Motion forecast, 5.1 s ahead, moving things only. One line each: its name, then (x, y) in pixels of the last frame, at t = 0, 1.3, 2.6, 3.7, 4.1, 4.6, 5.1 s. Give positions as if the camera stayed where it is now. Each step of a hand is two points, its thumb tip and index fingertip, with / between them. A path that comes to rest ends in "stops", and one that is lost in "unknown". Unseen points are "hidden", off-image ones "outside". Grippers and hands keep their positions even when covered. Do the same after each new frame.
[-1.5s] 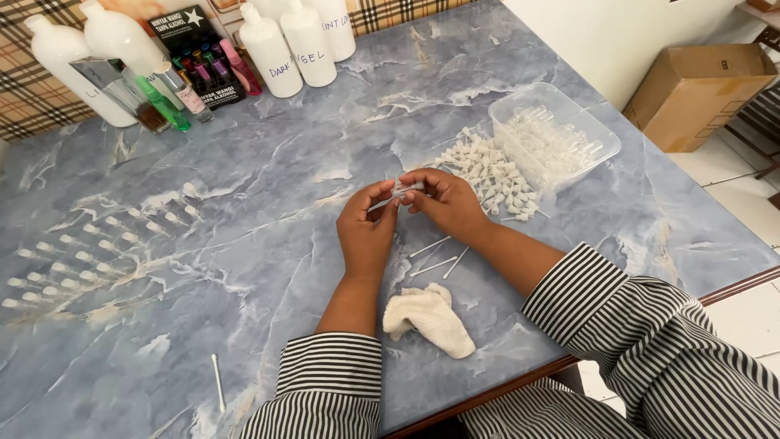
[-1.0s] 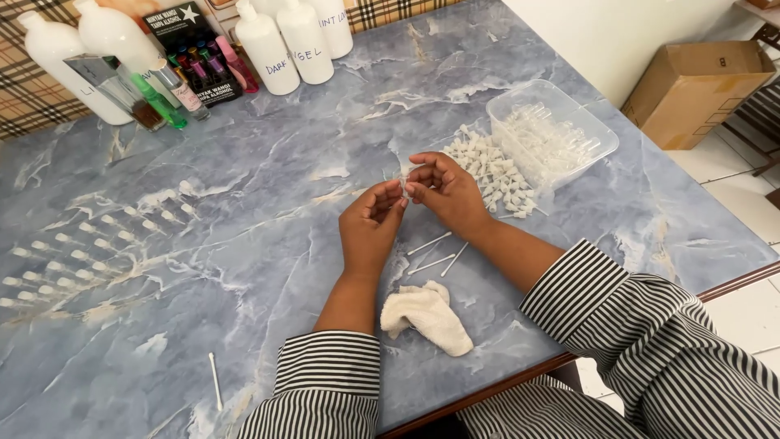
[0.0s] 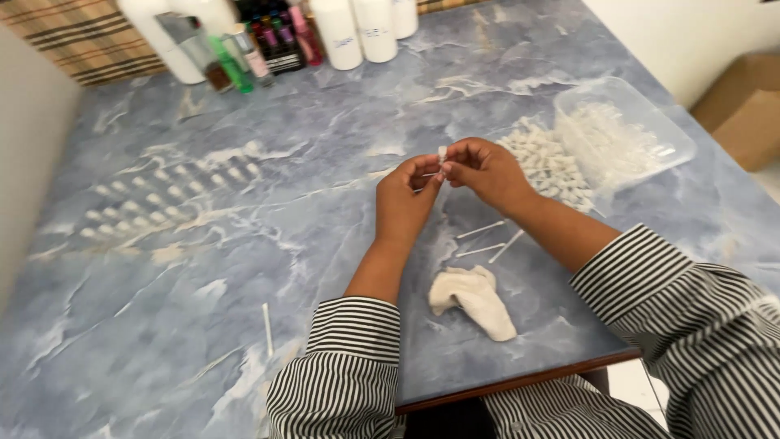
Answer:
small clear vial with white cap: (442, 160) (200, 218) (196, 212) stops
left hand: (443, 178)/(438, 158) (215, 233)/(193, 216) (230, 235)/(230, 228) (447, 194)/(445, 176) stops
right hand: (443, 167)/(445, 155) (211, 217)/(202, 211) (237, 233)/(234, 219) (451, 202)/(444, 191) stops

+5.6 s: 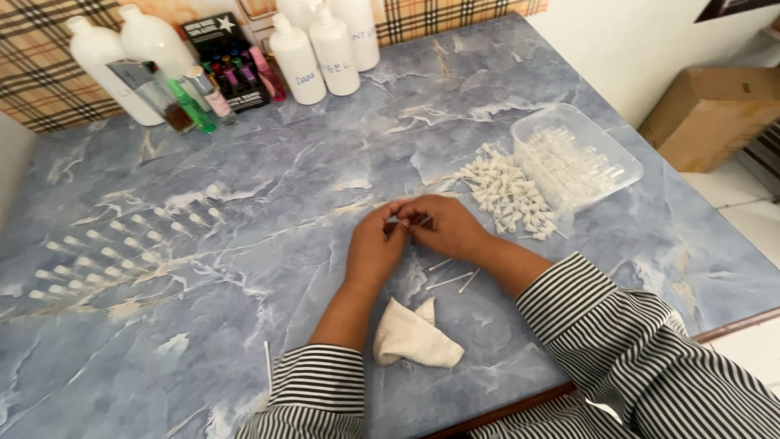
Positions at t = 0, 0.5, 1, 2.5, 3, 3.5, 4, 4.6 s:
small clear uncapped vial: hidden hidden hidden (591, 129) (502, 144) (414, 196) stops
left hand: (410, 220)/(407, 203) (504, 154)/(512, 125) (547, 194)/(557, 172) (581, 140)/(595, 120) (500, 148)/(508, 120) (415, 198)/(410, 182) stops
right hand: (411, 227)/(403, 214) (553, 133)/(556, 115) (651, 167)/(654, 154) (595, 140)/(596, 112) (501, 158)/(504, 127) (418, 209)/(417, 188) (421, 214)/(419, 186) (421, 214)/(416, 181)

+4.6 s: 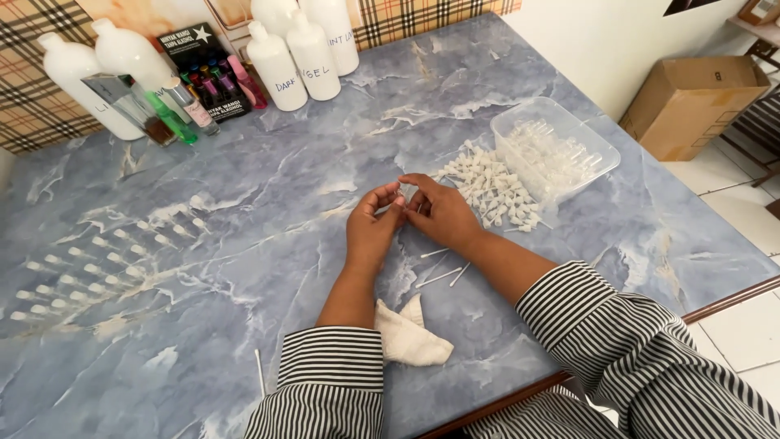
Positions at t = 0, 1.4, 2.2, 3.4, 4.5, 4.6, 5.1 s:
right hand: (407, 213)/(400, 181) (405, 201)/(403, 177) stops

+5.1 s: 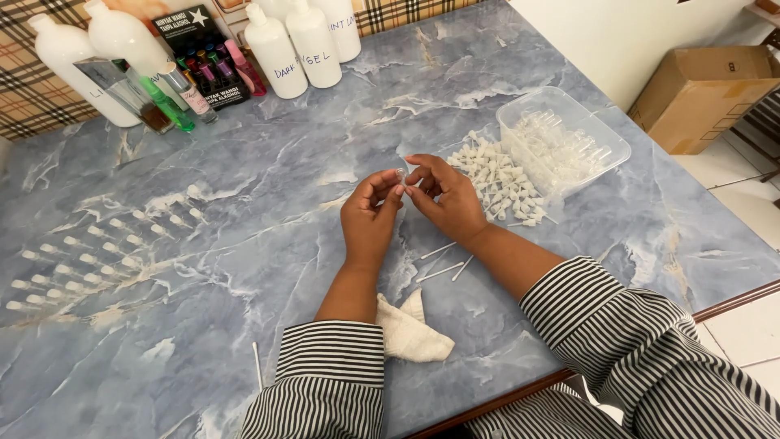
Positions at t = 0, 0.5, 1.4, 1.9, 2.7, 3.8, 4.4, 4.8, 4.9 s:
right hand: (409, 189)/(409, 161) (411, 185)/(408, 163) (415, 177)/(407, 181) (415, 183)/(409, 166) (408, 189)/(406, 173) stops

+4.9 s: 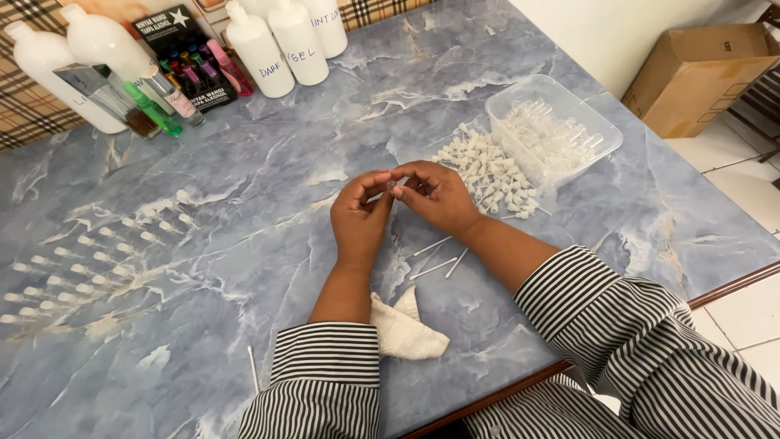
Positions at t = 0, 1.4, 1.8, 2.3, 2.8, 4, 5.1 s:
white cotton swab: (378, 196) (375, 195) (408, 176) (409, 179) (405, 178) (384, 196) (381, 198)
right hand: (395, 187)/(392, 172) (400, 178)/(398, 169) (397, 180)/(396, 168) (395, 184)/(397, 171) (394, 182)/(395, 167) (403, 168)/(400, 180) (403, 165)/(397, 178)

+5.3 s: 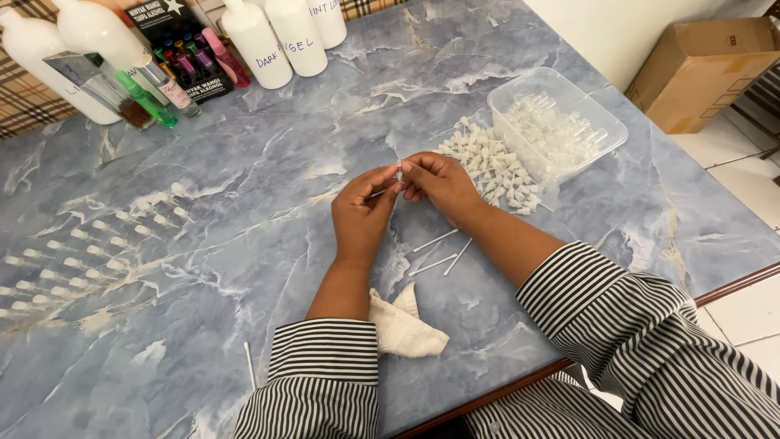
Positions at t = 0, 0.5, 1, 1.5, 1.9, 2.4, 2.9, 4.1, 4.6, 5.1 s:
left hand: (399, 185)/(392, 167) (398, 185)/(390, 179) (396, 181)/(390, 187) (398, 182)/(391, 185) (394, 184)/(387, 187) (400, 184)/(392, 173) (396, 184)/(388, 170) (400, 185)/(385, 165) (396, 184)/(387, 172) (390, 178)/(384, 164)
right hand: (403, 163)/(397, 170) (393, 179)/(393, 167) (394, 185)/(394, 168) (394, 185)/(394, 166) (395, 186)/(394, 169) (399, 175)/(398, 150) (400, 174)/(399, 157) (401, 173)/(398, 156) (397, 179)/(398, 166) (397, 178)/(400, 154)

